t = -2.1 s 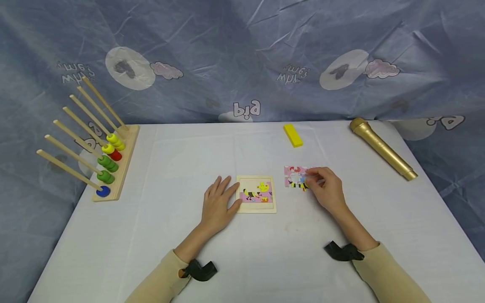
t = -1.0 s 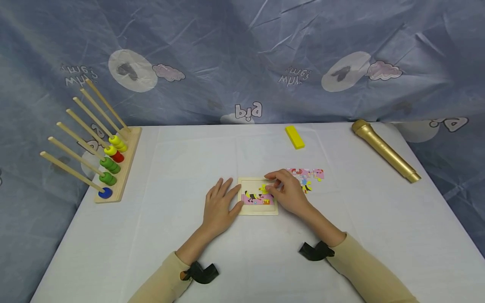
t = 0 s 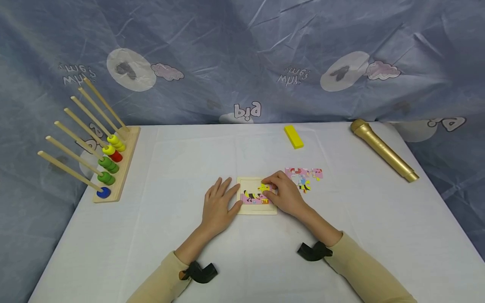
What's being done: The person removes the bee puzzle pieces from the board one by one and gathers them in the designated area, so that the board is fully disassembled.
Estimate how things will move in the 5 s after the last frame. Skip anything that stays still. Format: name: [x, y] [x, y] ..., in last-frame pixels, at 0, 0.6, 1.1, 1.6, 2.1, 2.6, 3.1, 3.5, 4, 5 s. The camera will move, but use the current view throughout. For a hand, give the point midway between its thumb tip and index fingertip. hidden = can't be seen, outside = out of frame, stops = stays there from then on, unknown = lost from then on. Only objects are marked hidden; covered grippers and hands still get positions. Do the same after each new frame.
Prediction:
puzzle piece with yellow bee face: [265, 188] [266, 187] [266, 187] [274, 180] [313, 176] [322, 180] [319, 184] stops
right hand: [268, 188] [269, 188] [270, 185] [281, 177] [320, 173] [328, 176] [325, 180] [326, 181] [327, 181] [289, 173]

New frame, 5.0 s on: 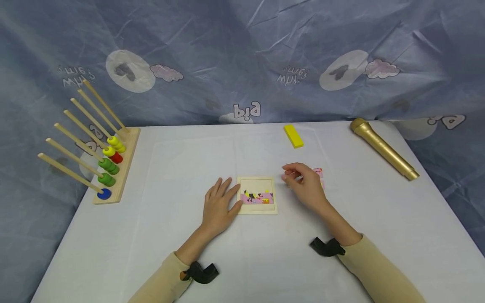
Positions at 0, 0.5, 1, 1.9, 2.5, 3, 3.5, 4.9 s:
pink corner puzzle piece with bee tail: [246, 198] [246, 198] [246, 198] [246, 197] [246, 197] [247, 198] [255, 194] [291, 195]
right hand: [289, 173] [253, 188] [250, 193] [250, 198] [250, 198] [253, 195] [262, 187] [298, 190]

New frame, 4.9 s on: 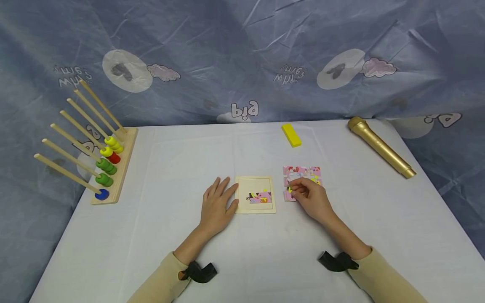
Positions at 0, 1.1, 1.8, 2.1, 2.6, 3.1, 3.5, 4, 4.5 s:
right hand: [296, 189] [298, 190] [294, 186] [275, 190] [261, 194] [261, 196] stops

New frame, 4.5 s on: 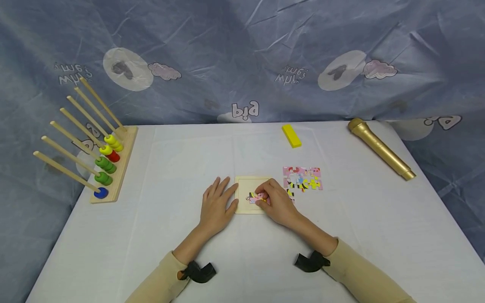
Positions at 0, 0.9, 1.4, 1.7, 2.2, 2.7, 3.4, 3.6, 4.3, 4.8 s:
pink edge puzzle piece with bee stripes: [255, 198] [254, 197] [279, 190] [303, 188] [306, 194] stops
right hand: [262, 198] [263, 193] [289, 185] [313, 185] [317, 189] [315, 193] [315, 193] [315, 193] [285, 189] [268, 195]

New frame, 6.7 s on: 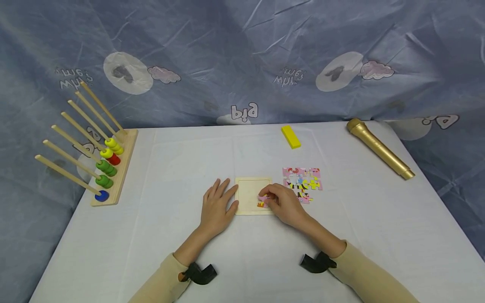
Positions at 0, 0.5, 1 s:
pink corner puzzle piece with orange honey pot: [263, 201] [277, 194] [318, 188]
right hand: [269, 199] [283, 188] [324, 184]

